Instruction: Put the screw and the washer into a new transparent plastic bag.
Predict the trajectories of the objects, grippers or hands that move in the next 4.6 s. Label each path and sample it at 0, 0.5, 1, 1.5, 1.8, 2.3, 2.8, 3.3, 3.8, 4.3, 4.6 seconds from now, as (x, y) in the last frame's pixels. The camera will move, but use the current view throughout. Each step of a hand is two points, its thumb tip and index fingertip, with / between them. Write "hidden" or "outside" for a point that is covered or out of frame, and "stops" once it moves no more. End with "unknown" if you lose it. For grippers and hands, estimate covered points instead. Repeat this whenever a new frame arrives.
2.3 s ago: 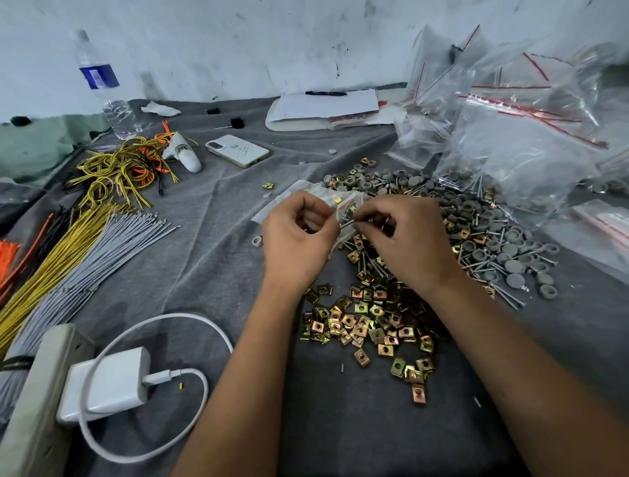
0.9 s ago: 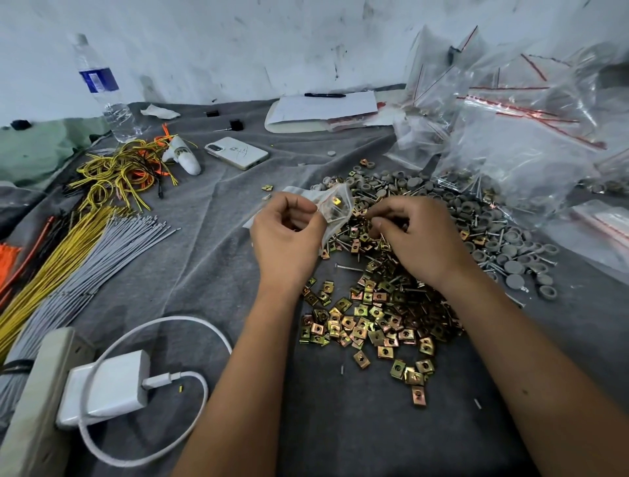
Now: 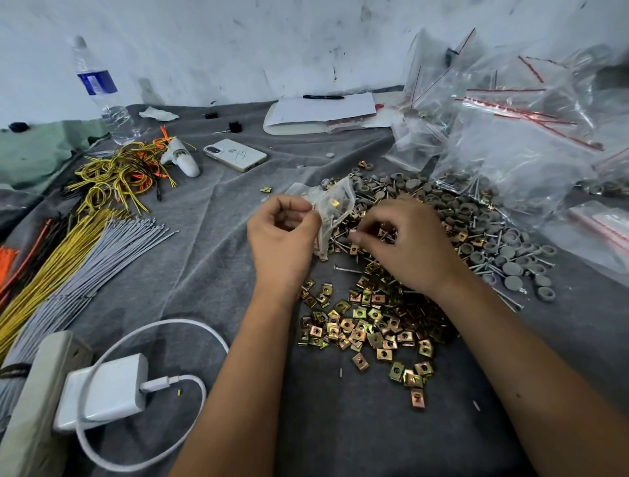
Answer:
clear zip bag with red seal: (329, 207) (331, 211) (328, 208) (293, 205) (293, 204) (297, 203) (298, 204) (322, 207) (302, 202) (298, 203) (312, 205)
square brass clip nut: hidden hidden hidden hidden (301, 292) (301, 292) (302, 292) (351, 215) hidden hidden hidden
left hand: (315, 214)/(311, 209) (317, 218)/(315, 211) (337, 221)/(330, 216) (279, 208)/(271, 208) (282, 209)/(274, 208) (284, 210)/(277, 208) (284, 209)/(277, 207) (329, 226)/(325, 220) (286, 208)/(281, 203) (280, 209)/(275, 204) (298, 213)/(293, 206)
right hand: (349, 237)/(356, 231) (365, 211)/(367, 205) (356, 224)/(354, 209) (301, 302)/(301, 281) (314, 293)/(323, 287) (327, 254)/(328, 257) (300, 297)/(303, 284) (355, 220)/(356, 208) (334, 239)/(336, 226) (333, 241)/(340, 242) (346, 225)/(354, 240)

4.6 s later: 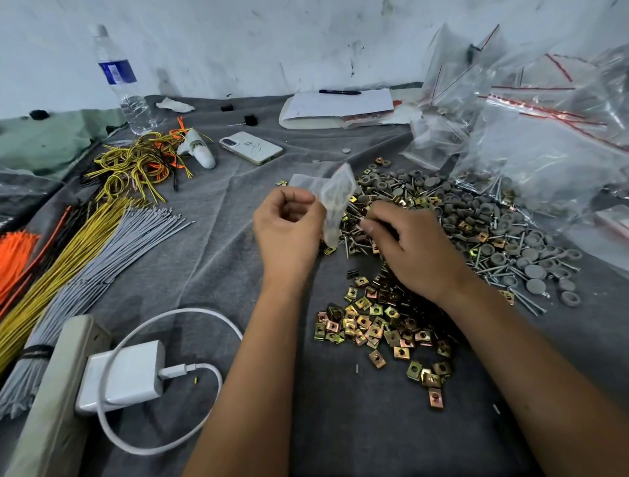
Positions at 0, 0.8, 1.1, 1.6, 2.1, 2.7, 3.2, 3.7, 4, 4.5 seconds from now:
clear zip bag with red seal: (331, 200) (350, 202) (341, 197) (347, 200) (338, 202) (343, 200) (335, 201) (336, 200) (340, 200) (346, 204)
square brass clip nut: hidden (394, 205) (366, 217) hidden hidden hidden hidden hidden hidden hidden
left hand: (316, 207)/(313, 200) (338, 214)/(336, 210) (354, 222)/(352, 220) (346, 220)/(346, 215) (323, 212)/(322, 204) (352, 219)/(350, 216) (319, 208)/(316, 201) (317, 208)/(315, 200) (320, 212)/(320, 203) (332, 216)/(331, 209)
right hand: (365, 220)/(373, 236) (390, 208)/(383, 187) (371, 222)/(371, 209) (369, 219)/(372, 211) (350, 265)/(353, 258) (374, 219)/(373, 197) (368, 249)/(370, 231) (393, 206)/(393, 212) (394, 209)/(383, 201) (394, 219)/(376, 213)

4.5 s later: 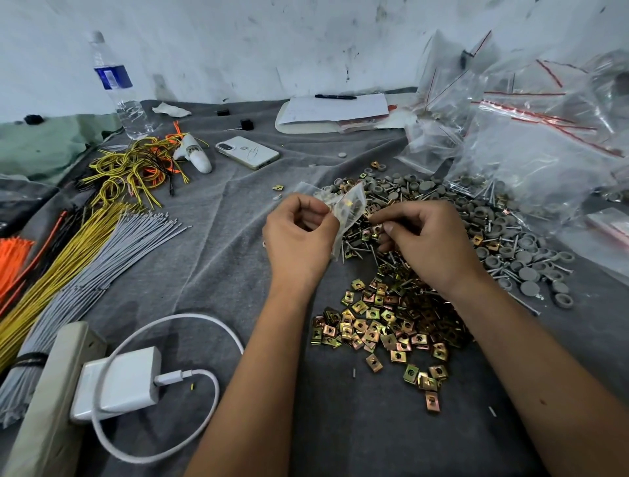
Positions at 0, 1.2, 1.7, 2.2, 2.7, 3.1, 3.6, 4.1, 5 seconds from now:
clear zip bag with red seal: (342, 208) (333, 204) (328, 203) (332, 205) (332, 205) (332, 205) (326, 201) (361, 211) (350, 206)
left hand: (328, 220)/(327, 214) (317, 214)/(317, 207) (312, 211)/(309, 204) (315, 213)/(314, 206) (316, 215)/(314, 207) (314, 215)/(313, 207) (349, 225)/(348, 222) (352, 225)/(352, 218) (335, 215)/(334, 207)
right hand: (390, 223)/(372, 218) (374, 231)/(366, 221) (344, 253)/(346, 234) (346, 248)/(352, 224) (335, 256)/(350, 237) (344, 263)/(354, 247) (364, 222)/(362, 213) (430, 200)/(449, 182) (370, 233)/(365, 220)

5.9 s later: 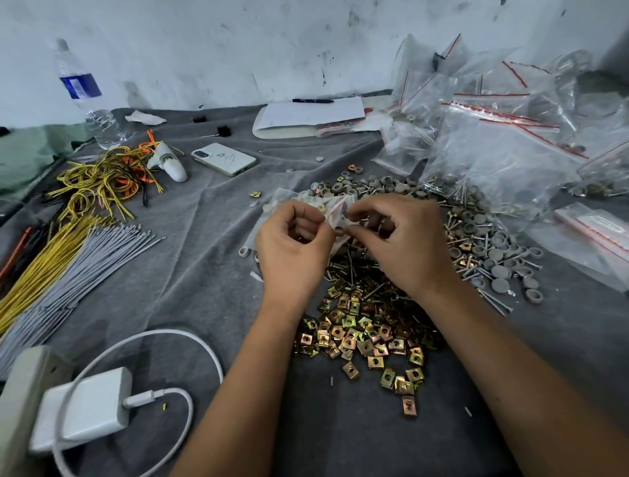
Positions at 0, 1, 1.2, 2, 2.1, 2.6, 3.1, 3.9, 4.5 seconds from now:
clear zip bag with red seal: (322, 210) (328, 210) (322, 209) (311, 206) (312, 205) (326, 211) (327, 213) (322, 209) (325, 208)
round grey washer: hidden (376, 209) (346, 223) hidden hidden hidden hidden hidden hidden
left hand: (325, 227)/(323, 222) (322, 228)/(322, 222) (332, 228)/(329, 226) (297, 216)/(292, 210) (298, 217)/(295, 211) (323, 229)/(324, 224) (328, 228)/(329, 226) (315, 225)/(312, 217) (329, 226)/(323, 222)
right hand: (346, 225)/(351, 209) (368, 213)/(374, 199) (353, 225)/(354, 213) (338, 253)/(339, 235) (348, 239)/(347, 225) (365, 215)/(362, 201) (360, 214)/(366, 200) (357, 230)/(360, 216) (352, 226)/(345, 215)

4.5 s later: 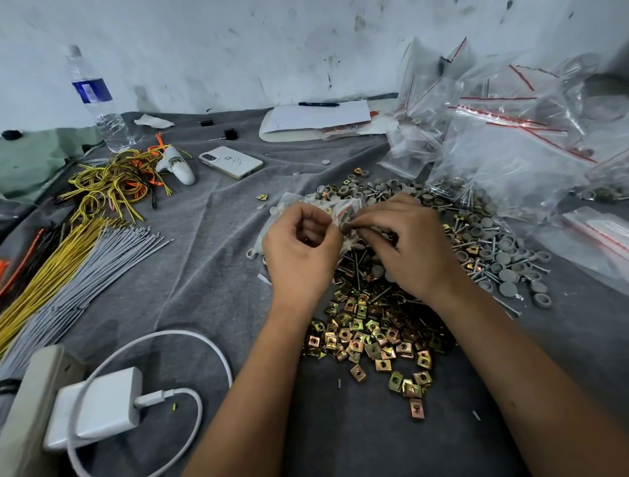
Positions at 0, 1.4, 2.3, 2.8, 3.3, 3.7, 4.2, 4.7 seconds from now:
clear zip bag with red seal: (332, 211) (347, 223) (379, 230) (373, 233) (371, 251) (371, 250) (378, 256) (377, 257)
left hand: (336, 229)/(331, 225) (331, 230)/(333, 223) (334, 210)/(322, 200) (325, 216)/(319, 211) (368, 202)/(350, 203) (356, 201)/(352, 210) (368, 221)/(369, 218) (370, 223)/(362, 211)
right hand: (359, 229)/(352, 218) (360, 228)/(356, 215) (392, 184)/(386, 187) (390, 186)/(386, 196) (373, 218)/(369, 210) (372, 221)/(367, 216) (376, 210)/(375, 202) (374, 213)/(377, 213)

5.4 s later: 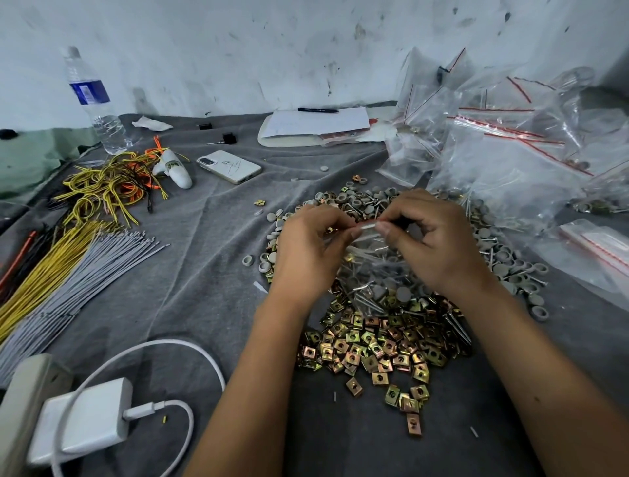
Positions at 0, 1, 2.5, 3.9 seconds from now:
left hand: (358, 230)/(355, 232) (345, 234)/(342, 234) (364, 235)/(362, 236) (361, 236)/(356, 239)
right hand: (378, 226)/(379, 226) (385, 224)/(384, 215) (370, 239)/(374, 231) (380, 229)/(380, 221)

